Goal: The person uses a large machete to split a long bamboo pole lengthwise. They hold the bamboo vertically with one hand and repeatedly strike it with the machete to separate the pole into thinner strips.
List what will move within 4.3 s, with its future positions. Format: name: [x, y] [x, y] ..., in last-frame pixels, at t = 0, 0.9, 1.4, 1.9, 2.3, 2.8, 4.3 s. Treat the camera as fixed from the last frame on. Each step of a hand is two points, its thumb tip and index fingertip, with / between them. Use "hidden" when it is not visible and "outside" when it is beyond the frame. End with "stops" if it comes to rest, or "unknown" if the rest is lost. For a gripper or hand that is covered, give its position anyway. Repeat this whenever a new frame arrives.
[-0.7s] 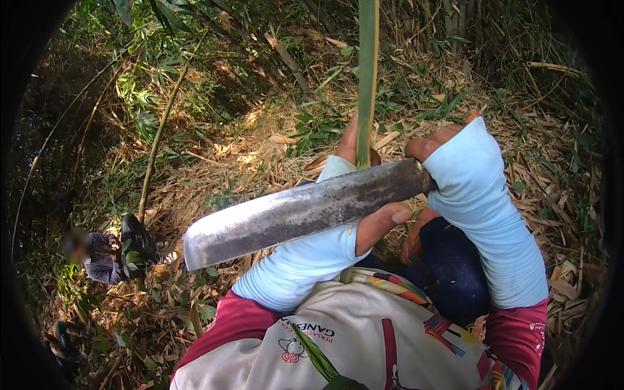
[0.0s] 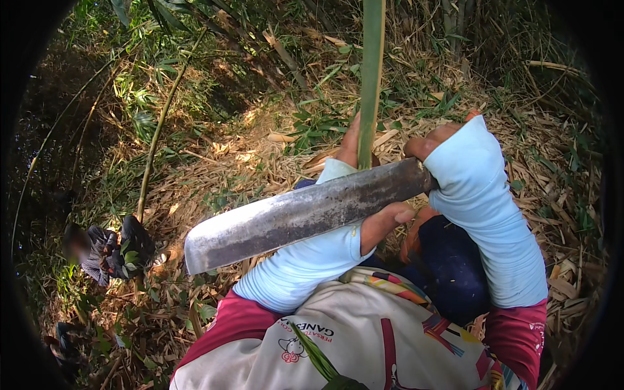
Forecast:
large steel machete: [312, 212] [316, 207] [314, 206] [314, 217] [314, 213] [315, 209] [317, 200]
long green bamboo strip: [370, 93] [373, 88] [377, 89] [377, 95] [382, 93] stops
left hand: [428, 214]/[351, 114] [433, 209]/[361, 116] [428, 211]/[370, 122] [428, 217]/[363, 125] [429, 212]/[369, 125] [430, 209]/[375, 133] [429, 204]/[377, 140]

